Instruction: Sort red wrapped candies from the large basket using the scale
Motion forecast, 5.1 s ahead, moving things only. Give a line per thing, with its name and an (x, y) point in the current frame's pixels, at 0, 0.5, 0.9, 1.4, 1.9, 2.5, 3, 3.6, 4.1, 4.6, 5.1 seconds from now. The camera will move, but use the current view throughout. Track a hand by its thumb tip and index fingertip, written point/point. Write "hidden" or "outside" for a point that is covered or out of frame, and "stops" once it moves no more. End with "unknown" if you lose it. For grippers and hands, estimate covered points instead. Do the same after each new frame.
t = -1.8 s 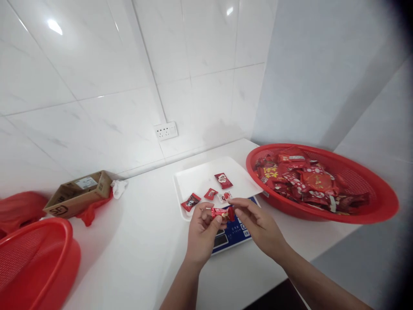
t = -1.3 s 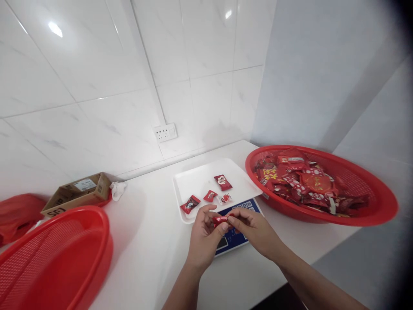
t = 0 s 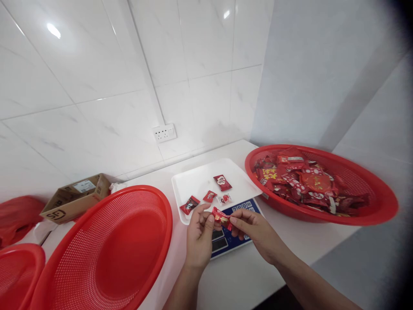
small red and gold candy: (221, 219) (215, 228) (218, 222) (236, 186) (226, 183) stops
red packet with gold circle: hidden hidden hidden hidden hidden hidden hidden (289, 165) (236, 233) (242, 243) (243, 267)
left hand: (213, 214)/(210, 205) (207, 212)/(201, 204) (201, 211)/(195, 204) (198, 208)/(196, 205) (194, 210)/(191, 206) (198, 209)/(192, 206) (199, 210)/(193, 207) (200, 212)/(196, 208) (232, 230)/(233, 217) (235, 234)/(233, 241) (243, 271)/(239, 258)
right hand: (228, 216)/(229, 222) (220, 239)/(228, 244) (221, 231)/(230, 238) (236, 195)/(232, 192) (243, 181)/(236, 173) (310, 168)/(293, 160) unknown

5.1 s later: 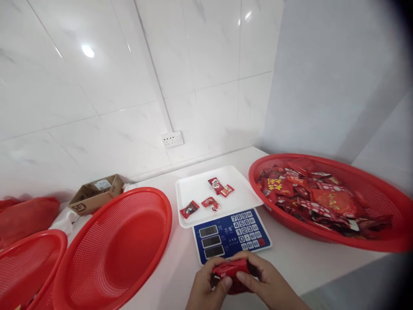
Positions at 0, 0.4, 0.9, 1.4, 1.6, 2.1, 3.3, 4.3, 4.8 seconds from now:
red packet with gold circle: (232, 275) (254, 276) (262, 280) (261, 272) (258, 269) (251, 263) (225, 221) (217, 215) (205, 196)
clear-wrapped red and white candy: (215, 206) (215, 206) (217, 206) (211, 204) (211, 201) (206, 204) (215, 202) stops
left hand: (231, 278)/(231, 267) (221, 238)/(227, 233) (219, 209)/(220, 208) (210, 198)/(208, 193) (214, 202)/(203, 188) (209, 198)/(209, 201) (221, 218)/(222, 210) (204, 201)/(204, 206) (193, 188)/(192, 193)
right hand: (236, 269)/(229, 265) (253, 254)/(250, 262) (263, 259)/(260, 268) (263, 249)/(259, 258) (255, 246)/(253, 254) (248, 240)/(246, 248) (233, 205)/(226, 202) (229, 218)/(230, 226) (236, 217)/(236, 220)

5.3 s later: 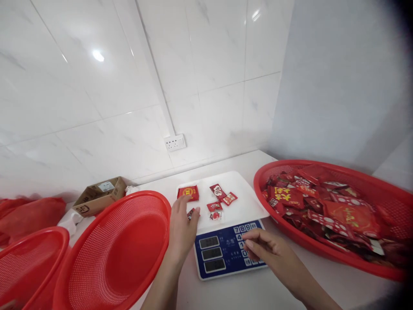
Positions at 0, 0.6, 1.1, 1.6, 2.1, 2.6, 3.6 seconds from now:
small red and gold candy: (230, 199) (230, 199) (230, 199) (230, 199) (230, 199) (228, 199) (254, 203)
left hand: (197, 208)/(193, 196) (202, 223)/(206, 207) outside (181, 262)/(175, 242) (173, 269)/(168, 255) (178, 272)/(174, 259) (187, 276)/(187, 268)
right hand: (244, 239)/(242, 242) (216, 231)/(212, 217) (298, 225)/(293, 210) (285, 237)/(278, 224) (224, 216)/(216, 208) (234, 199)/(223, 191) (251, 208)/(251, 199)

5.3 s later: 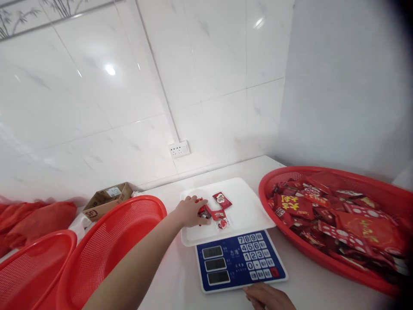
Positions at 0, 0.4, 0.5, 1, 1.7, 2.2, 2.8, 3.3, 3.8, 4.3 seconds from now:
red packet with gold circle: (194, 202) (174, 224) (171, 228) (139, 263) stops
red and black candy: (205, 213) (180, 197) (165, 199) hidden hidden hidden hidden hidden (116, 278) (116, 278)
red packet with yellow characters: (293, 205) (293, 205) (293, 205) (293, 205) (293, 205) (293, 205) (292, 199) (261, 225) (227, 230) (219, 218)
left hand: (212, 223)/(208, 201) (181, 202)/(180, 187) (167, 203)/(166, 190) (176, 218)/(171, 198) (229, 211)/(229, 205) (173, 206)/(175, 204) (175, 240)/(179, 222) (243, 240)/(236, 212) (219, 226)/(223, 216) (212, 226)/(212, 228)

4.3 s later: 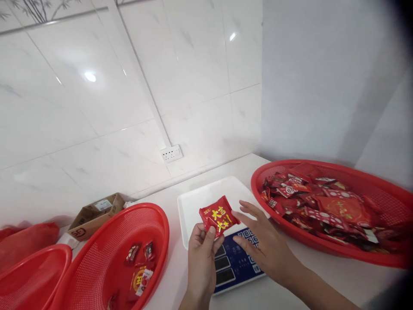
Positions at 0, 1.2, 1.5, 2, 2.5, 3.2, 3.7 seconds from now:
red packet with yellow characters: (219, 217) (235, 240) (233, 242) (224, 227) (199, 214) stops
red candy with white spotted pattern: hidden hidden hidden hidden hidden (322, 206) (308, 195)
left hand: (213, 226)/(213, 228) (219, 230)/(223, 235) (214, 229)/(216, 243) (214, 227)/(211, 225) (194, 221)/(190, 212) (255, 294)/(261, 289) (252, 288)/(256, 284)
right hand: (238, 232)/(233, 209) (241, 226)/(237, 231) (242, 223)/(248, 242) (236, 215)/(233, 222) (277, 223)/(270, 215) (325, 215)/(311, 206) (317, 197)/(304, 185)

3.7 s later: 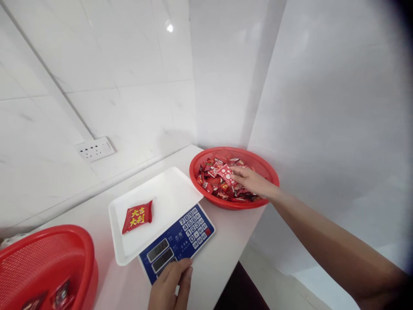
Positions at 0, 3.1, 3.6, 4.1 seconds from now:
red candy with white spotted pattern: (226, 174) (165, 205) stops
red 520 candy: hidden (214, 168) (212, 187) (175, 248)
right hand: (230, 175)/(223, 167) (214, 176)/(215, 172) (209, 185)/(200, 186) (193, 257)/(180, 229)

